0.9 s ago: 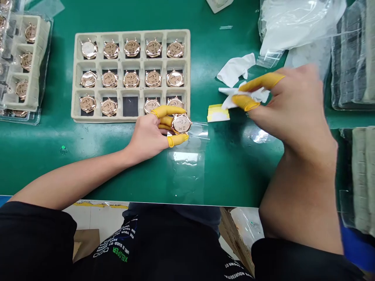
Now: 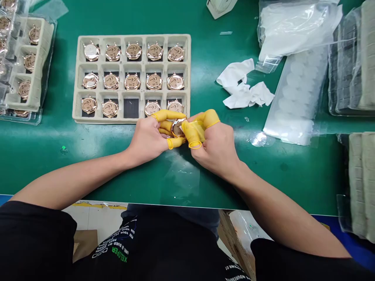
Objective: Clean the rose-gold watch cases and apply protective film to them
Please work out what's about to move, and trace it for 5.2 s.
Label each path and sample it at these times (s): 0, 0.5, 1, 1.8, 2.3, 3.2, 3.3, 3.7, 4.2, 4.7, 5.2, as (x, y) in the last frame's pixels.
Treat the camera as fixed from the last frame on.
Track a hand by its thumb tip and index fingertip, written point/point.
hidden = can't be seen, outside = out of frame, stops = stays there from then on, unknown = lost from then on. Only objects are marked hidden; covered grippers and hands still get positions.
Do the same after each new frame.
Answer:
rose-gold watch case: (179, 128) (182, 127) (169, 93) (142, 101) (130, 105) stops
rose-gold watch case: (110, 108) (110, 108) (110, 108) (109, 111) (184, 117) (184, 127) (183, 128) (182, 129) (182, 130) (180, 131) (178, 132)
yellow and white pad: (186, 129) (203, 116) (221, 103) stops
white wiping cloth: (239, 98) (239, 98) (239, 98) (239, 98) (239, 98) (239, 98) (253, 88) (188, 122) (203, 128) (198, 128) (195, 128)
clear protective film strip: (195, 138) (194, 139) (196, 147) (197, 145) (197, 143) (200, 134) (199, 135) hidden hidden hidden hidden
left hand: (187, 144)/(185, 118) (188, 145)/(186, 118) (192, 154)/(193, 133) unknown

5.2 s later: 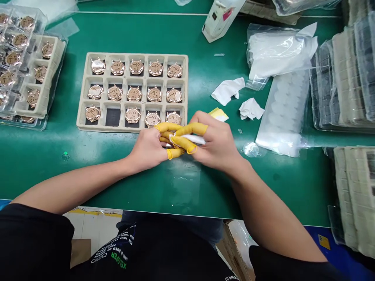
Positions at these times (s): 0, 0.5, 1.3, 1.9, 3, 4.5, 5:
yellow and white pad: (219, 116) (219, 116) (219, 116) (219, 116) (219, 116) (217, 117) (207, 139)
white wiping cloth: (192, 139) (191, 138) (198, 130) (247, 108) stops
clear protective film strip: hidden hidden hidden (194, 144) (182, 154) (191, 151) (193, 153)
right hand: (184, 136)/(182, 138) (183, 136)/(182, 137) (189, 127)/(188, 127) (198, 134)/(195, 130) (179, 134)/(183, 136) (227, 120)/(235, 109) (213, 143)/(209, 143)

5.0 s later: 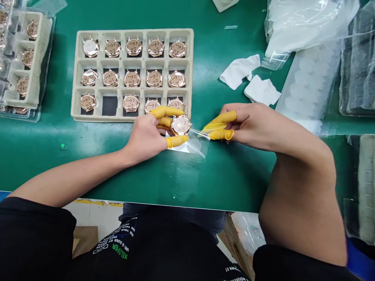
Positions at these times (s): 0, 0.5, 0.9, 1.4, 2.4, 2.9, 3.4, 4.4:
rose-gold watch case: (181, 125) (180, 127) (181, 130) (181, 127) (169, 92) hidden hidden (106, 105)
rose-gold watch case: (87, 102) (87, 102) (87, 102) (87, 102) (87, 102) (87, 102) (89, 93) (179, 127)
yellow and white pad: (212, 127) (190, 126) (186, 124) (203, 121) (205, 93) stops
clear protective film strip: (195, 144) (190, 145) (187, 149) (194, 144) (194, 143) hidden hidden (194, 145)
left hand: (186, 142)/(183, 116) (184, 144)/(185, 119) (183, 145)/(186, 121) (186, 144)/(185, 119) (186, 144)/(190, 120) (173, 124)/(180, 118) (176, 132)/(178, 125) (186, 142)/(184, 119)
right hand: (218, 132)/(213, 132) (204, 118)/(188, 128) (204, 116)/(187, 125) (212, 119)/(197, 123) (167, 90)/(165, 80) (93, 103)/(95, 100) (95, 92)/(93, 74) (254, 62)/(258, 56)

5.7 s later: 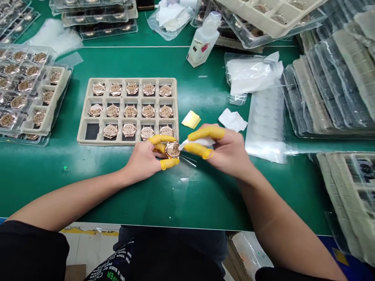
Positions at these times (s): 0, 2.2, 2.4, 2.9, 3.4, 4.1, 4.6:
white wiping cloth: (198, 142) hidden (225, 71) (183, 155) (187, 155) (183, 155) (177, 155)

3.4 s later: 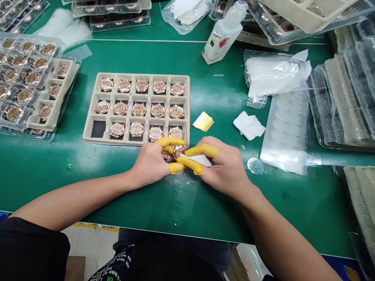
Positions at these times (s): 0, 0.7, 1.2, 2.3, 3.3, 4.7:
rose-gold watch case: (180, 152) (181, 151) (181, 151) (181, 150) (186, 160) (182, 152)
white wiping cloth: (198, 160) (194, 160) (187, 159) (195, 145) (203, 141) (203, 141)
clear protective film strip: hidden hidden hidden (190, 168) (203, 168) hidden
left hand: (184, 166)/(186, 143) (185, 166)/(186, 144) (186, 168)/(187, 144) (187, 165)/(185, 142) (189, 174)/(191, 150) (187, 166)/(189, 143)
right hand: (184, 152)/(186, 152) (193, 159)/(184, 158) (187, 163)/(181, 161) (189, 144)/(193, 145) (199, 147)/(197, 149) (187, 152)/(188, 151)

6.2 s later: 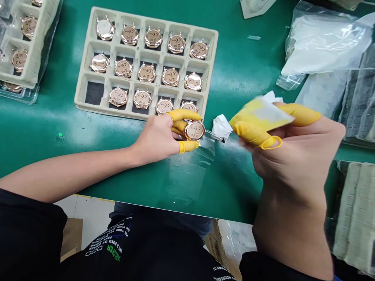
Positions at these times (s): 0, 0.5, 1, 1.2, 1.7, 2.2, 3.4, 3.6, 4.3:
rose-gold watch case: (195, 130) (195, 133) (194, 138) (195, 136) (192, 136) (194, 135) (89, 97) stops
rose-gold watch case: (100, 62) (100, 62) (100, 62) (100, 62) (100, 62) (100, 62) (100, 62) (94, 71) (195, 137)
yellow and white pad: (262, 116) (218, 139) (214, 139) (221, 138) (211, 134) (223, 137) hidden hidden (251, 107)
clear protective film strip: (209, 144) (204, 156) (204, 161) (204, 160) (196, 162) (202, 155) (195, 157) (195, 157) hidden
left hand: (194, 147)/(201, 121) (193, 149)/(203, 125) (194, 154)/(203, 130) (195, 154)/(202, 128) (194, 151)/(201, 128) (194, 151)/(201, 126) (187, 146)/(180, 145) (186, 144)/(178, 144) (193, 153)/(198, 127)
right hand: (230, 129)/(251, 128) (210, 143)/(214, 150) (196, 148)/(206, 150) (204, 145)/(213, 151) (196, 136)/(201, 150) (208, 133)/(215, 143) (98, 77)/(106, 68) (97, 78)/(97, 68) (192, 143)/(196, 117)

